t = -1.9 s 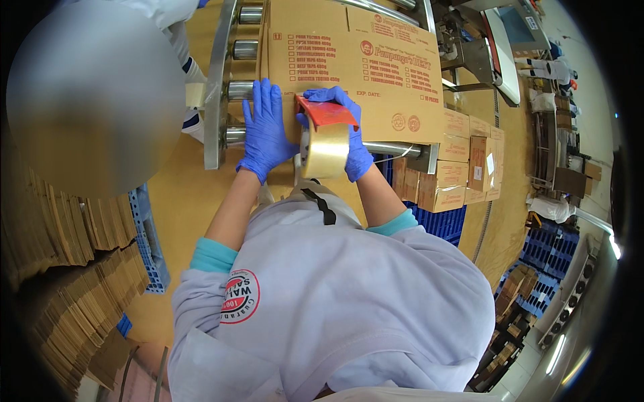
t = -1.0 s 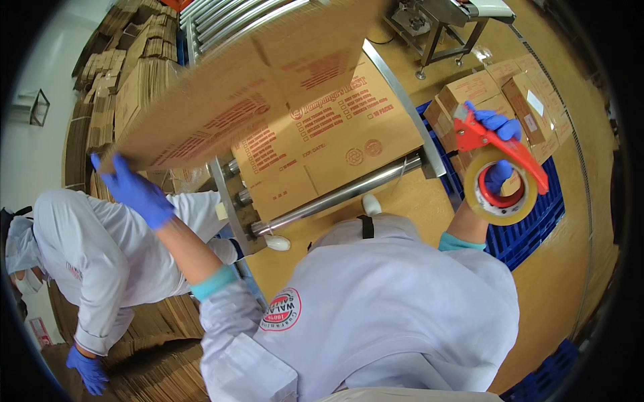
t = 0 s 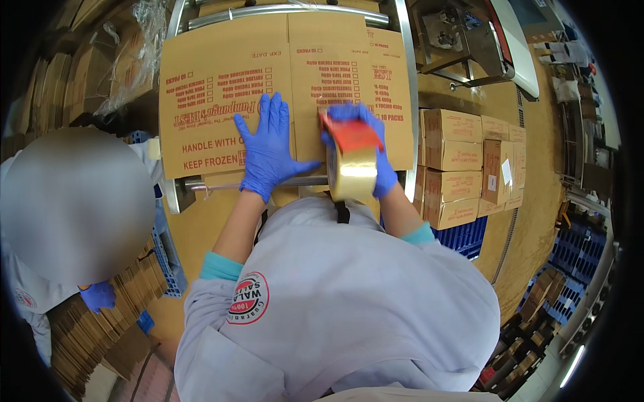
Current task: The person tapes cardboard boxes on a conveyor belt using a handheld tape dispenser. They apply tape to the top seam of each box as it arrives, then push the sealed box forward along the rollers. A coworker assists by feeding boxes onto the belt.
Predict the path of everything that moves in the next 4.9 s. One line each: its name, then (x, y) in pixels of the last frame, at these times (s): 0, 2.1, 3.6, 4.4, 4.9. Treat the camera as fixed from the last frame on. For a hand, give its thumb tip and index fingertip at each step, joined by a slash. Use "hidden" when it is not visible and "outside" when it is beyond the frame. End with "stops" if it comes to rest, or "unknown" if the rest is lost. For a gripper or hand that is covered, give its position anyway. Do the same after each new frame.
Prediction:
red tape dispenser with clear tape roll: (353, 161) hidden (292, 112) (286, 115) (253, 89)

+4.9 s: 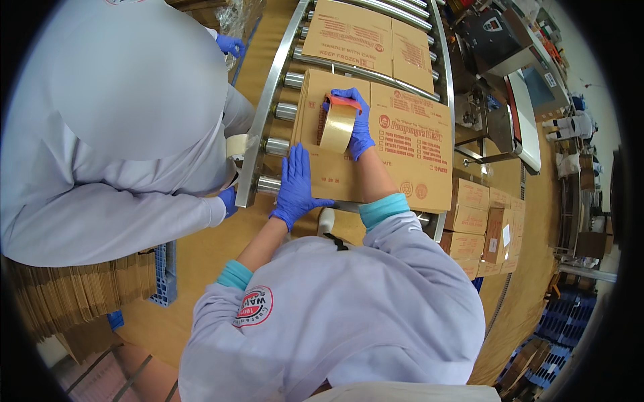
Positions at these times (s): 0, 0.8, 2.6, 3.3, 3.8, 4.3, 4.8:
red tape dispenser with clear tape roll: (339, 124) (392, 192) (455, 212) (407, 177) (345, 157) (395, 184) (458, 224)
flattened cardboard box with red print: (372, 140) (372, 140) (361, 133) (386, 46) stops
left hand: (331, 198)/(303, 148) (315, 191)/(311, 151) (360, 192)/(366, 154) (323, 204)/(304, 147) (334, 206)/(311, 159) (317, 193)/(314, 158) (324, 79)/(280, 37)
right hand: (345, 91)/(336, 92) (384, 193)/(376, 175) (448, 195)/(444, 182) (389, 155)/(400, 141) (340, 128)/(337, 130) (380, 180)/(380, 163) (448, 203)/(457, 193)

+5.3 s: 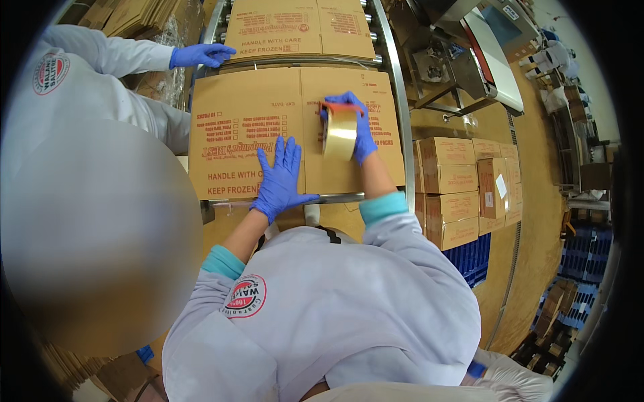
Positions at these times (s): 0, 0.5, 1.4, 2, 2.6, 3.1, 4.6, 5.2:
red tape dispenser with clear tape roll: (340, 130) (356, 147) (382, 160) (415, 147) (391, 136) (388, 147) (264, 152) (408, 186)
left hand: (317, 196)/(296, 147) (317, 191)/(297, 142) (208, 202)/(205, 192) (200, 195)/(195, 224) (226, 186)/(226, 186) (251, 186)/(233, 155) (276, 192)/(240, 147) (293, 187)/(299, 153)
right hand: (344, 106)/(333, 108) (341, 127)/(330, 126) (384, 143)/(361, 136) (420, 132)/(403, 125) (393, 121)/(373, 114) (394, 136)/(376, 125) (261, 135)/(254, 139) (421, 172)/(405, 143)

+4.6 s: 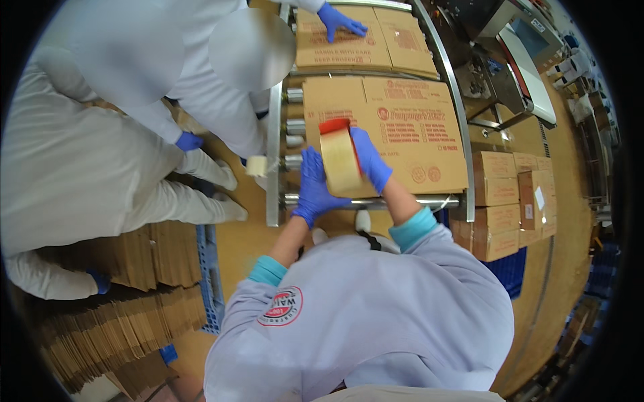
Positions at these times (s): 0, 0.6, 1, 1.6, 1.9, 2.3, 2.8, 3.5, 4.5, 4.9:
red tape dispenser with clear tape roll: (340, 156) (477, 188) (513, 230) (483, 192) (477, 169) (437, 138) (420, 197) (501, 188) (489, 170) (387, 119)
flattened cardboard box with red print: (383, 133) (383, 133) (418, 102) (361, 137) (371, 132) (360, 36) stops
left hand: (349, 196)/(317, 150) (362, 193)/(370, 160) (370, 111)/(384, 91) (385, 188)/(371, 137) (379, 199)/(368, 145) (381, 213)/(363, 155) (382, 210)/(364, 155) (357, 185)/(374, 161) (325, 175)/(309, 122) (342, 203)/(307, 159)
right hand: (338, 139)/(331, 144) (489, 175)/(474, 150) (513, 204)/(506, 183) (483, 183)/(476, 162) (470, 151)/(467, 139) (426, 116)/(430, 106) (420, 165)/(412, 164) (499, 177)/(487, 164) (488, 150)/(478, 141) (367, 104)/(364, 94)

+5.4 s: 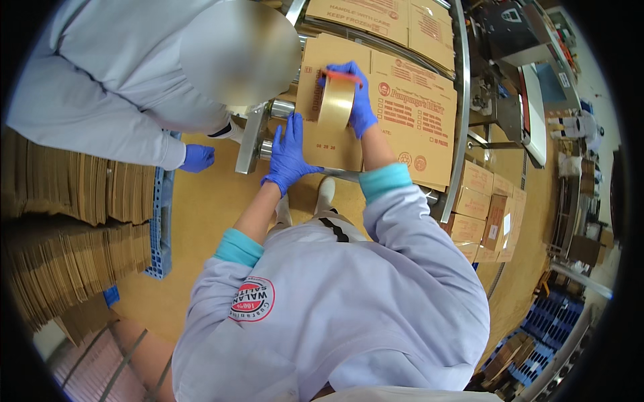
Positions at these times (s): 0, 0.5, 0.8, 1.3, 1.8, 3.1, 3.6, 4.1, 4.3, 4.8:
red tape dispenser with clear tape roll: (337, 99) (342, 114) (432, 189) (473, 235) (474, 233) (403, 197) (419, 133) (426, 157) (428, 159) (507, 261)
flattened cardboard box with red print: (375, 111) (375, 111) (375, 111) (382, 57) (372, 111) (388, 124) (388, 124) (388, 124) (388, 124) (444, 67)
left hand: (321, 169)/(297, 118) (320, 168)/(298, 116) (301, 161)/(312, 127) outside (377, 85)/(354, 21) (359, 184)/(366, 125) (362, 183)/(366, 124) (362, 185)/(365, 126) (361, 180)/(366, 126) (428, 54)/(462, 51)
right hand: (342, 72)/(335, 75) (333, 101)/(322, 111) (422, 175)/(418, 159) (479, 228)/(476, 203) (478, 216)/(480, 199) (401, 161)/(398, 159) (422, 102)/(419, 98) (421, 142)/(410, 141) (432, 146)/(421, 142) (513, 258)/(514, 236)

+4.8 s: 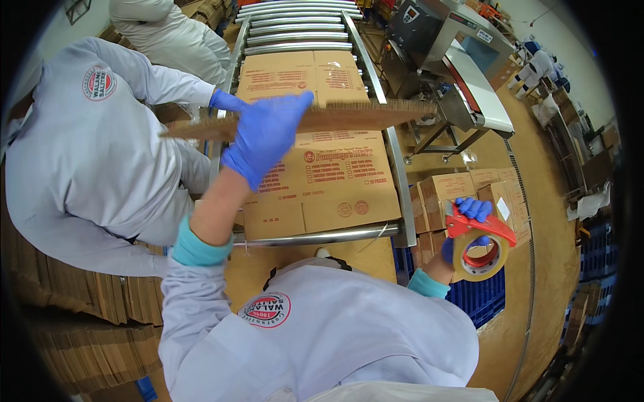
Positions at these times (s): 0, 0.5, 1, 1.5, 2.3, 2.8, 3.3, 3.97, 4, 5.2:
red tape dispenser with clear tape roll: (480, 246) (375, 191) (270, 177) (276, 200) (457, 243) (360, 189) (337, 196) (386, 213) (420, 216) (279, 204)
flattened cardboard box with red print: (302, 119) (302, 62) (271, 85) (271, 85) (271, 85) hidden hidden hidden hidden hidden
flattened cardboard box with red print: (317, 181) (317, 181) (317, 181) (317, 181) (274, 159) (288, 192) (297, 185) (291, 188) (289, 186) (291, 85)
left hand: (288, 116)/(312, 95) (292, 86)/(287, 41) (286, 247)/(250, 207) (283, 240)/(253, 208) (173, 107)/(156, 96) (285, 255)/(297, 205) (312, 242)/(298, 196) (287, 230)/(296, 204) (286, 222)/(297, 198) (285, 235)/(254, 202)
right hand: (484, 239)/(477, 217) (359, 168)/(360, 156) (266, 149)/(262, 149) (268, 191)/(265, 195) (461, 224)/(458, 205) (348, 166)/(356, 155) (335, 174)/(333, 171) (380, 210)/(368, 197) (403, 211)/(392, 196) (278, 172)/(270, 177)

